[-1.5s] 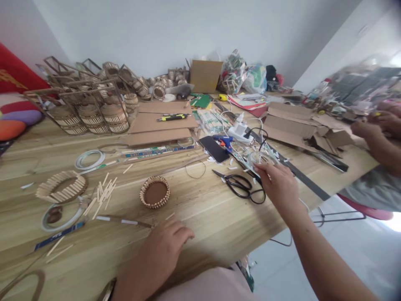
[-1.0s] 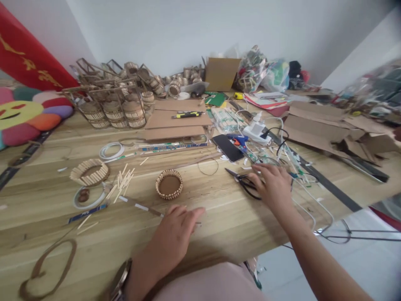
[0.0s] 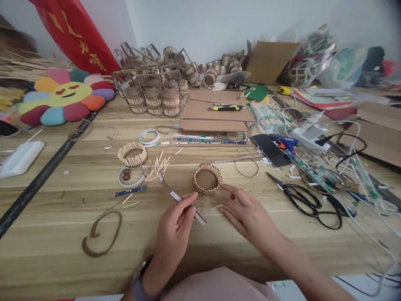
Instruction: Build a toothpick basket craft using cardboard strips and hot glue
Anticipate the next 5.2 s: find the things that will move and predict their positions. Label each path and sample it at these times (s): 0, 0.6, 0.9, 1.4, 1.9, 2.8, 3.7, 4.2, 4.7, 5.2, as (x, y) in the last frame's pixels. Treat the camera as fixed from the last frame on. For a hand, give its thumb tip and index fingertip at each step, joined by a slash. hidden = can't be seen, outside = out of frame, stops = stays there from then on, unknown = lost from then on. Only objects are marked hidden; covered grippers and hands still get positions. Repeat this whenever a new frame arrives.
cardboard strip with white tape pieces: (178, 199) (191, 191) (197, 179) (219, 182) (204, 173) (204, 180) (206, 182) (209, 183) (213, 185) (213, 185)
black scissors: (302, 198) (302, 198) (302, 198) (293, 194) (265, 206) (244, 216) (245, 217) stops
round toothpick basket: (207, 179) (204, 173) (203, 159) stops
left hand: (193, 208)/(197, 197) (206, 202)/(203, 198) (211, 190)/(212, 182) (233, 201)/(231, 177) (224, 189)/(212, 161) (226, 191)/(204, 162) (229, 193)/(207, 165) (231, 198)/(211, 167) (236, 204)/(214, 170) (235, 203)/(215, 170)
right hand: (221, 208)/(215, 204) (209, 186)/(209, 187) (218, 174)/(215, 170) (292, 196)/(285, 186) (253, 213)/(241, 188) (232, 235)/(229, 214) (236, 225)/(231, 219) (240, 234)/(231, 219) (239, 232)/(236, 223) (236, 229)/(232, 223)

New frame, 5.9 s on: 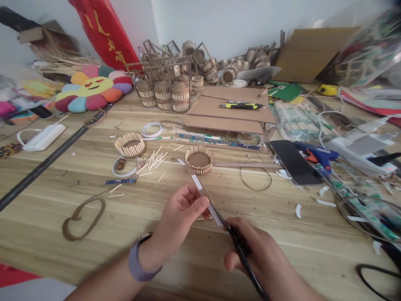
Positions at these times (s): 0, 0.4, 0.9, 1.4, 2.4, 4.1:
cardboard strip with white tape pieces: (200, 189) (201, 188) (203, 192) (203, 193) (216, 204) (322, 166)
black scissors: (236, 239) (236, 240) (238, 242) (239, 240) (281, 210) (290, 217)
flared round toothpick basket: (130, 145) (130, 145) (130, 145) (130, 145) (130, 145) (164, 169)
blue hot glue gun: (321, 156) (321, 156) (321, 156) (321, 156) (321, 156) (342, 158)
left hand: (210, 195)/(205, 199) (215, 200)/(209, 207) (216, 204)/(210, 211) (217, 204)/(209, 212) (233, 235)/(227, 241) (174, 199)/(176, 197)
right hand: (215, 248)/(224, 234) (218, 254)/(227, 234) (219, 254)/(227, 234) (216, 251)/(227, 230) (275, 208)/(270, 199) (345, 180)/(328, 171)

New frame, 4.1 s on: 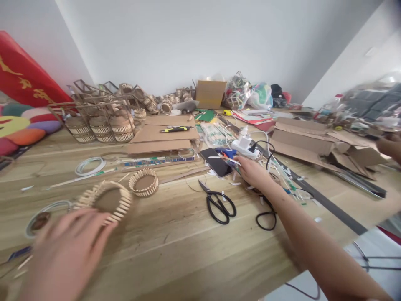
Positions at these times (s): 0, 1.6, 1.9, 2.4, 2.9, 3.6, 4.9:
cardboard strip with white tape pieces: (229, 161) (209, 160) (205, 160) (206, 160) (196, 211) (193, 224) (180, 216)
flared round toothpick basket: (105, 202) (163, 234) (164, 234) (149, 235) stops
left hand: (116, 230)/(120, 227) (169, 248)/(170, 256) (172, 249)/(172, 256) outside unknown
right hand: (240, 166)/(233, 163) (206, 161)/(217, 160) (200, 161)/(212, 159) (205, 163)/(214, 161) (188, 212)/(198, 203) (184, 202)/(197, 206) (168, 222)/(173, 238)

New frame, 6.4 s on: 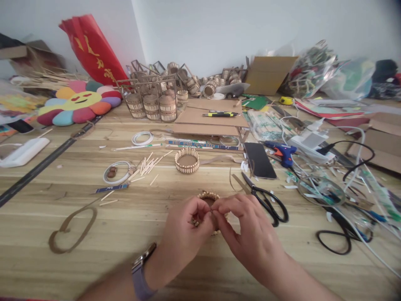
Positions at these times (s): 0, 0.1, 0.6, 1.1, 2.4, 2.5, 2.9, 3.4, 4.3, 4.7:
cardboard strip with white tape pieces: (216, 212) (216, 212) (217, 212) (221, 212) (230, 210) (231, 211) (229, 210) (225, 204) (196, 194) (199, 200)
left hand: (208, 215)/(208, 222) (207, 215)/(207, 223) (208, 215)/(208, 225) (211, 217)/(209, 226) (204, 206)/(200, 209) (203, 206)/(200, 209) (204, 208)/(201, 209) (198, 201)/(195, 203) (204, 201)/(200, 205) (204, 205)/(202, 210)
right hand: (220, 209)/(219, 218) (220, 210)/(220, 221) (223, 210)/(222, 215) (222, 210)/(226, 211) unknown

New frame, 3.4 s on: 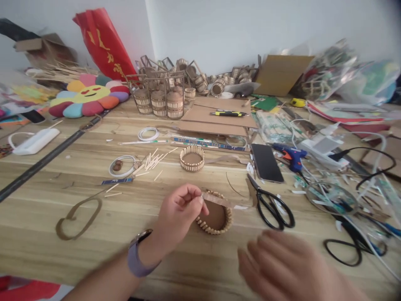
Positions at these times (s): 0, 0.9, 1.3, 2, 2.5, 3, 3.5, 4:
cardboard strip with white tape pieces: (230, 205) (200, 193) (203, 198) (202, 198) (204, 200) (205, 201) (204, 200) (204, 196)
left hand: (202, 200)/(199, 201) (208, 200)/(204, 204) (208, 204)/(206, 209) (207, 203)/(204, 214) (207, 206)/(208, 217) (208, 207)/(208, 219) (209, 206)/(213, 213) (206, 197)/(210, 200)

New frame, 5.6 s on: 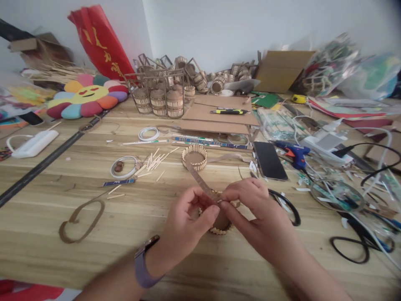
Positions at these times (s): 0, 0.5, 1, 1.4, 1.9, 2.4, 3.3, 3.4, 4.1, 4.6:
cardboard strip with white tape pieces: (211, 193) (203, 200) (204, 195) (205, 196) (206, 196) (205, 196) (206, 196) (206, 196) (198, 185) (207, 193)
left hand: (216, 207)/(211, 207) (209, 207)/(214, 207) (209, 201)/(209, 209) (211, 206)/(215, 214) (210, 208)/(213, 217) (212, 208)/(214, 216) (214, 207)/(215, 215) (215, 206)/(216, 214) (200, 183)/(202, 186) (214, 203)/(215, 195)
right hand: (224, 199)/(222, 206) (221, 205)/(221, 216) (225, 200)/(222, 207) (224, 200)/(223, 208) (226, 199)/(222, 209) (226, 200)/(221, 207) (226, 202)/(223, 209) (228, 201)/(225, 210) (290, 177)/(297, 186) (223, 200)/(221, 208)

